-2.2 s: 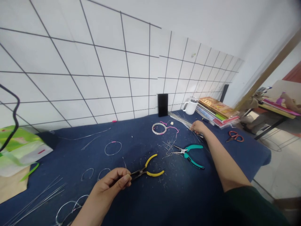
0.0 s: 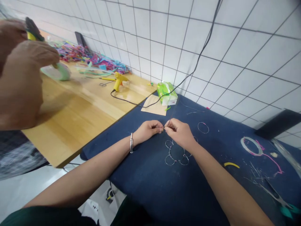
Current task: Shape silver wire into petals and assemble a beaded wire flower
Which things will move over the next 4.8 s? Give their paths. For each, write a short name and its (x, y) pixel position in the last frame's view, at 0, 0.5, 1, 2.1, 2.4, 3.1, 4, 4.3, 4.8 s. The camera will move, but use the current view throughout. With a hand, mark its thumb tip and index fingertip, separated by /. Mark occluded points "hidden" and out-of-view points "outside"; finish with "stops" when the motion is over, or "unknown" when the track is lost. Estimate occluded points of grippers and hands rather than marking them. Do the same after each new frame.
bunch of long silver wires: (178, 95) (178, 91) (177, 91) (178, 96) (213, 99) (283, 169) (273, 167) stops
left hand: (162, 130)/(163, 131) (165, 133)/(166, 134) (166, 136)/(167, 136) (168, 136)/(169, 137) (188, 137)/(189, 143) (236, 170)/(230, 178) (233, 170)/(229, 179) (234, 168)/(232, 176) (233, 167)/(230, 173)
right hand: (169, 128)/(167, 128) (169, 129)/(167, 129) (170, 129)/(169, 130) (169, 130)/(169, 134) (190, 133)/(191, 138) (255, 168)/(246, 169) (250, 168)/(244, 169) stops

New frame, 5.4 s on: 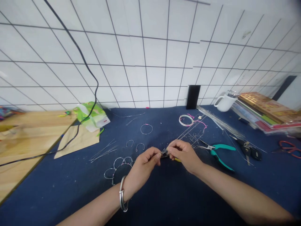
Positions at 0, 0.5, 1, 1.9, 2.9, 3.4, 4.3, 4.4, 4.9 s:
teal-handled needle-nose pliers: (214, 149) (216, 152) (220, 153) (235, 143) (236, 140) (233, 149) (236, 170) (237, 174) (251, 174)
bunch of long silver wires: (183, 134) (180, 136) (177, 135) (179, 139) (178, 139) (178, 138) stops
right hand: (169, 149)/(168, 151) (216, 162)/(216, 144) (223, 162)/(221, 149) (240, 153)/(234, 140) (242, 148)/(232, 142) (236, 152)/(223, 147) (230, 176)/(221, 161) (233, 179)/(225, 162) (217, 164)/(213, 160)

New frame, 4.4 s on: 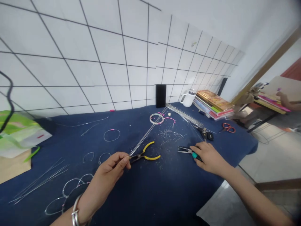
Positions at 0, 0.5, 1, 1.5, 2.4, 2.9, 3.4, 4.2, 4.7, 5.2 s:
teal-handled needle-nose pliers: (194, 154) (201, 151) (201, 151) (201, 151) (200, 157) (178, 167) hidden (53, 162) (39, 166) (40, 165)
bunch of long silver wires: (147, 134) (148, 134) (148, 134) (149, 133) (139, 129) (135, 117) (118, 120) (126, 125) (130, 128) (129, 128)
left hand: (129, 158)/(130, 163) (130, 159)/(131, 163) (130, 159)/(131, 162) (130, 159)/(130, 163) (120, 153)/(122, 158) (110, 149)/(114, 155) (97, 145)/(102, 151) (102, 147)/(112, 143) (106, 150)/(116, 148) (108, 150)/(117, 150)
right hand: (196, 159)/(191, 147) (185, 151)/(182, 148) (179, 146)/(181, 148) (180, 130)/(179, 131) (204, 160)/(199, 150) unknown

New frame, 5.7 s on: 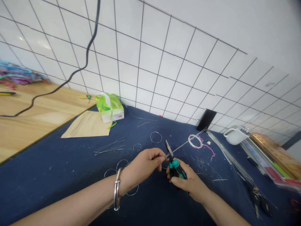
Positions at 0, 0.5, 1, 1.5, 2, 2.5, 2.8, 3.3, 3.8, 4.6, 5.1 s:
teal-handled needle-nose pliers: (174, 164) (174, 164) (174, 164) (173, 167) (174, 171) (174, 172) (174, 173) (174, 172) (179, 172) (171, 187) (170, 189)
bunch of long silver wires: (184, 144) (186, 145) (185, 144) (186, 147) (187, 149) (187, 151) (188, 153) (186, 152) (189, 149) (182, 149) (180, 148)
short straight silver wire pieces: hidden hidden hidden hidden hidden hidden hidden hidden (165, 160) (151, 157) (129, 151)
left hand: (164, 158)/(166, 163) (165, 158)/(166, 163) (166, 160)/(165, 164) (167, 158)/(166, 164) (167, 163)/(166, 169) (166, 165)/(166, 171) (166, 166)/(165, 172) (167, 165)/(167, 171) (165, 160)/(164, 165) (157, 146)/(157, 151) (128, 152)/(131, 153)
right hand: (173, 180)/(169, 161) (172, 178)/(170, 160) (172, 178)/(172, 159) (170, 181)/(168, 162) (170, 182)/(167, 165) (168, 183)/(168, 172) (170, 183)/(169, 175) (171, 185)/(171, 180) (175, 186)/(175, 179) (176, 202)/(169, 191) (174, 201)/(165, 187)

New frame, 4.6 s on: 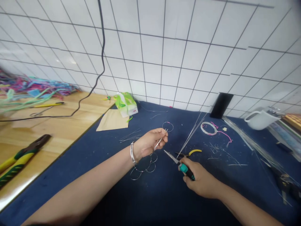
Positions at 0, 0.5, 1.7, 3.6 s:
teal-handled needle-nose pliers: (182, 167) (181, 168) (181, 168) (182, 178)
bunch of long silver wires: (191, 134) (190, 134) (189, 136) (196, 154)
short straight silver wire pieces: (160, 140) (144, 137) (120, 146) (116, 150)
left hand: (167, 132)/(167, 136) (143, 139)/(146, 140) (118, 148)/(119, 150) (184, 163)/(184, 165)
right hand: (187, 178)/(180, 170) (185, 178)/(177, 167) (183, 176)/(177, 163) (194, 189)/(190, 184)

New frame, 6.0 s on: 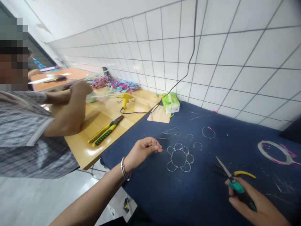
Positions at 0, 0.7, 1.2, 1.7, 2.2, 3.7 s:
teal-handled needle-nose pliers: hidden outside outside outside (243, 219) (251, 185)
bunch of long silver wires: hidden (265, 165) (269, 181) (264, 168) (245, 150) (258, 163)
left hand: (159, 146)/(158, 149) (253, 211)/(251, 212) (250, 215)/(253, 222) (236, 184)/(234, 191) (222, 164)/(223, 169) (231, 181)/(231, 187)

